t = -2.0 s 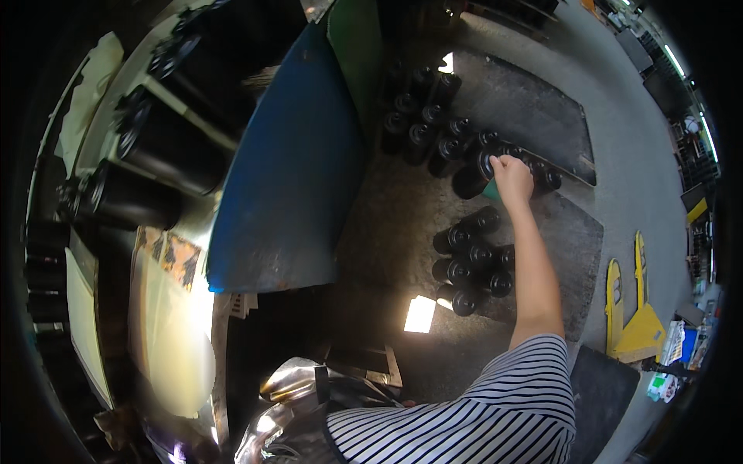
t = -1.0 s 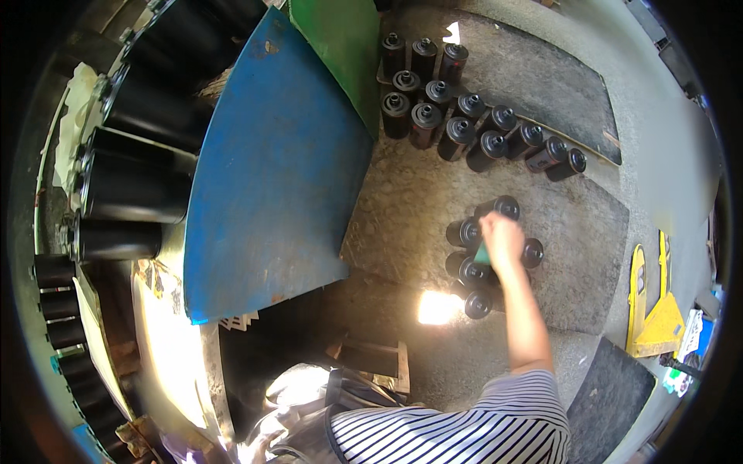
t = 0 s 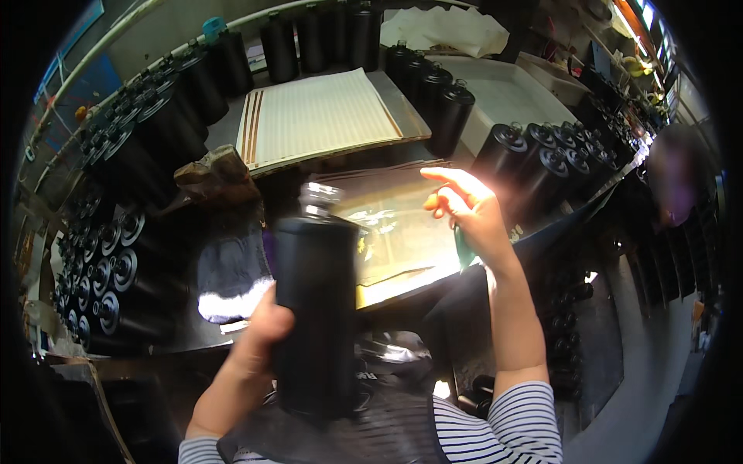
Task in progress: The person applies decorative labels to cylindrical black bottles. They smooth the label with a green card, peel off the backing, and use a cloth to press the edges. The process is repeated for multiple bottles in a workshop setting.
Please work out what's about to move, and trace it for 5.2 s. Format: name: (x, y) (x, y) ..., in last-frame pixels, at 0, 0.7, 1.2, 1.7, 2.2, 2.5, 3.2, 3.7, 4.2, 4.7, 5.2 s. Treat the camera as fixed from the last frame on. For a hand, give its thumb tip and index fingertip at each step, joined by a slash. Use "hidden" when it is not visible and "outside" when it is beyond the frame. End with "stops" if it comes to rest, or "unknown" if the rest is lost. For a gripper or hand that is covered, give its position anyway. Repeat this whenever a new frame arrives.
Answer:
black cylindrical bottle: (316, 307) (205, 240) stops
green smoothing card: (463, 246) (312, 249) (367, 212) (410, 182) (439, 206) (445, 208) (372, 235) (448, 238) (477, 235) (423, 244) (415, 199)
white cover paper: (395, 226) (395, 226) (454, 220) (446, 227) (443, 234) (444, 237) (373, 227) (381, 226) (381, 238) (372, 224) (376, 236)
left hand: (276, 311)/(319, 274) (170, 213)/(178, 202) (153, 224)/(158, 211) (156, 212)/(162, 202) (170, 201)/(175, 194) (172, 203)/(176, 195) (166, 211)/(169, 200) (379, 209)/(379, 180) (388, 202)/(380, 182) (410, 189)/(399, 194) (394, 199)/(391, 181)
right hand: (440, 201)/(431, 192) (275, 260)/(272, 256) (376, 184)/(385, 165) (397, 153)/(412, 151) (431, 181)/(441, 178) (436, 186)/(443, 188) (355, 207)/(361, 197) (444, 209)/(448, 207) (469, 210)/(475, 213) (412, 214)/(416, 213) (396, 166)/(411, 157)

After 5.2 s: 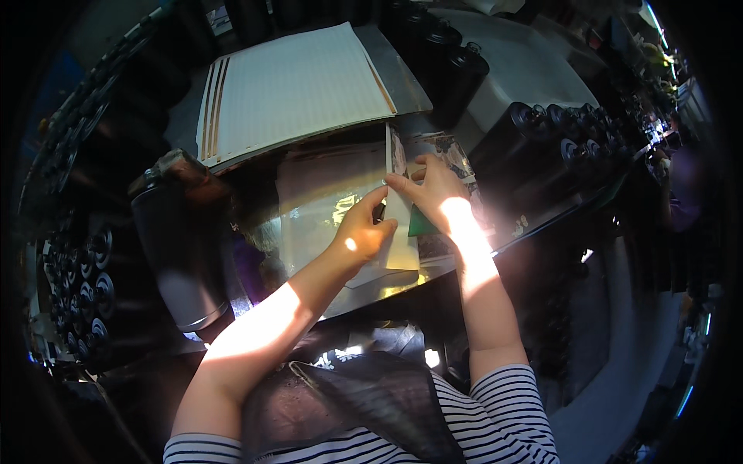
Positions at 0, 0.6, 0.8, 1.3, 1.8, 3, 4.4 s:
green smoothing card: (419, 223) (435, 197) (453, 195) (451, 183) (407, 229) (339, 203) (344, 197)
white cover paper: (371, 215) (392, 210) (398, 212) (398, 203) (302, 228) (314, 223) (290, 226)
left hand: (393, 224)/(390, 194) (417, 206)/(414, 178) (413, 202)/(412, 175) (400, 204)/(399, 176) (248, 266)/(250, 208) (234, 269)/(238, 226) (200, 265)/(199, 220)
right hand: (398, 178)/(419, 162) (418, 162)/(420, 171) (434, 155)/(427, 166) (437, 154)/(438, 157) (371, 182)/(384, 187) (313, 169)/(327, 173) (331, 167)/(335, 163)

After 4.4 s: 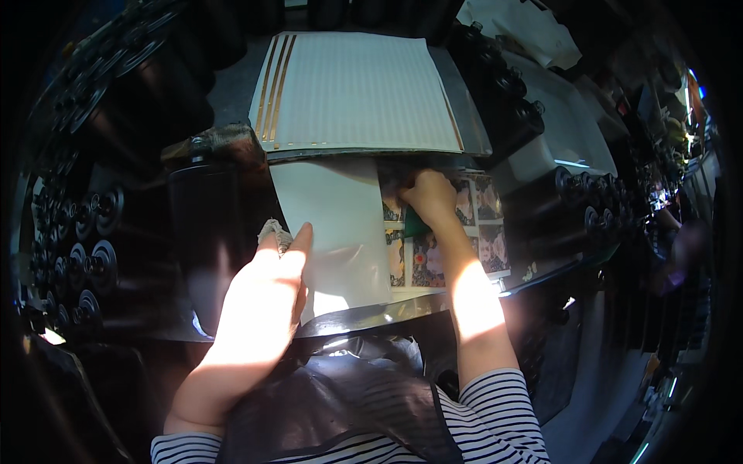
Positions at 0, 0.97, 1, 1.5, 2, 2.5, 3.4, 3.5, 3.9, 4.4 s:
green smoothing card: (414, 223) (599, 382) (605, 386) (627, 85) hidden hidden hidden hidden (151, 289) (157, 239)
white cover paper: (334, 232) (587, 178) (588, 185) (523, 21) stops
ornate decal label: (401, 195) (401, 195) (401, 195) (401, 195) (350, 198) (339, 187) (287, 350) (255, 394) (178, 275) (168, 244)
left hand: (294, 279)/(309, 228) (143, 298)/(133, 264) (142, 293)/(132, 261) (108, 230)/(106, 199) (136, 252)/(133, 223) (133, 250)/(134, 230) (162, 362)/(157, 356) (123, 347)/(122, 329) (115, 239)/(119, 244) (119, 199)/(122, 209)
right hand: (410, 190)/(411, 187) (654, 281)/(650, 236) (653, 293)/(650, 247) (600, 14)/(589, 21) (330, 170)/(334, 159) (303, 159)/(307, 140) (161, 376)/(168, 384) (116, 384)/(130, 386) (134, 226)/(148, 225) (152, 182)/(163, 187)

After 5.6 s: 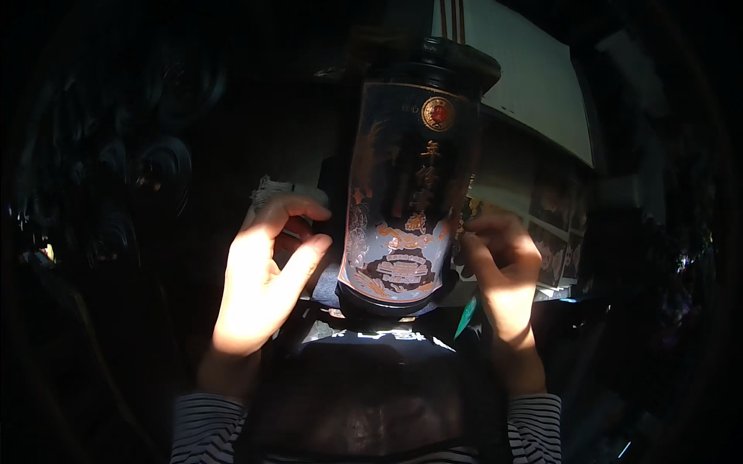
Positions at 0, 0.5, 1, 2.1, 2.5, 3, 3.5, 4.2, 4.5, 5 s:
black cylindrical bottle: (409, 186) (414, 162) (407, 190) stops
green smoothing card: (467, 316) (492, 296) (523, 269) (669, 111) (675, 227) hidden hidden (562, 355) (524, 246) (463, 322)
ornate decal label: (409, 191) (430, 138) (458, 172) (667, 77) (675, 96) hidden hidden hidden hidden hidden
ornate decal label: (551, 197) (551, 197) (551, 197) (551, 197) (551, 197) (552, 198) (572, 204) (406, 253) (407, 219) (417, 193)
left hand: (331, 236)/(321, 209) (397, 130)/(357, 71) (387, 163)/(378, 117) (527, 9)/outside (532, 100)/(516, 79) (425, 169)/(416, 147) (482, 181)/(492, 139) (298, 169)/(361, 152) (352, 79)/(332, 92) (338, 212)/(326, 205)
right hand: (464, 241)/(472, 222) (478, 186)/(496, 87) (504, 173)/(504, 142) (674, 83)/(673, 85) (659, 167)/(652, 151) (561, 168)/(559, 158) (604, 190)/(605, 183) (533, 166)/(539, 183) (488, 95)/(492, 108) (448, 228)/(445, 233)

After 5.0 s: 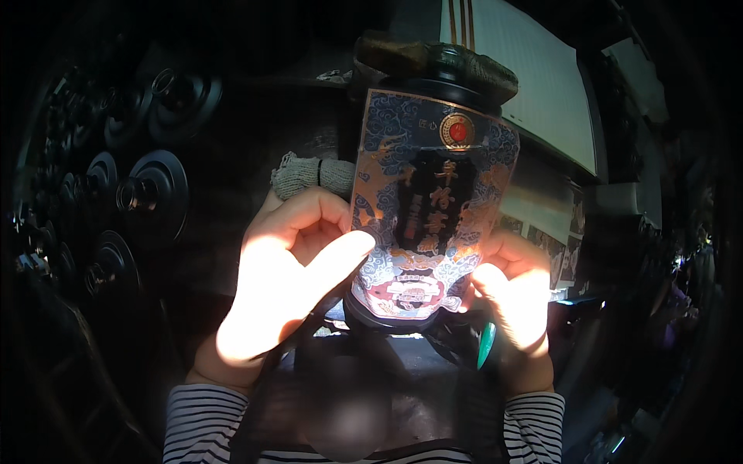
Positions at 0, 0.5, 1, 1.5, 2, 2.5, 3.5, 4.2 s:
black cylindrical bottle: (424, 203) (424, 203) (440, 187) (443, 190) (428, 215) (432, 201) (353, 236) (322, 272)
green smoothing card: (485, 343) hidden hidden hidden hidden hidden (570, 233) (375, 147)
ornate decal label: (430, 203) (421, 207) (439, 204) (442, 205) (427, 220) (432, 208) (376, 246) (334, 277)
left hand: (370, 241)/(355, 232) (361, 298)/(353, 290) (473, 188)/(416, 77) (452, 181)/(381, 87) (371, 311)/(377, 147) (386, 290)/(375, 102) (357, 332)/(327, 218) (270, 282)/(281, 238)
right hand: (475, 253)/(467, 254) (450, 298)/(453, 297) (504, 198)/(523, 106) (512, 219)/(518, 118) (442, 331)/(500, 163) (444, 288)/(518, 135) (584, 213)/(581, 156) (343, 251)/(314, 225)

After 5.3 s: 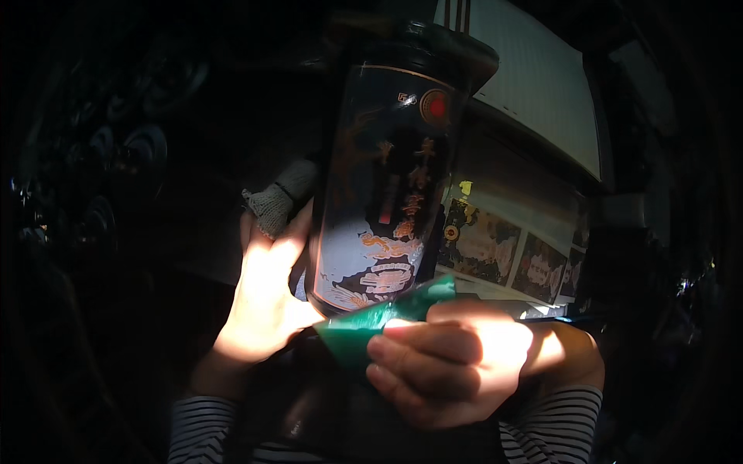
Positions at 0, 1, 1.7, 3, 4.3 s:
black cylindrical bottle: (387, 186) (391, 185) (402, 175) (357, 155) (605, 102)
green smoothing card: (377, 321) (426, 336) (468, 297) (240, 284) (626, 182)
ornate decal label: (387, 191) (391, 193) (402, 184) (405, 161) (619, 146)
left hand: (350, 296)/(316, 199) (365, 294)/(321, 205) (379, 286)/(342, 199) (300, 325)/(260, 221) (610, 144)/(607, 71)
right hand: (403, 334)/(387, 318) (461, 339)/(439, 285) (472, 330)/(468, 328) (326, 348)/(258, 349) (600, 112)/(615, 109)

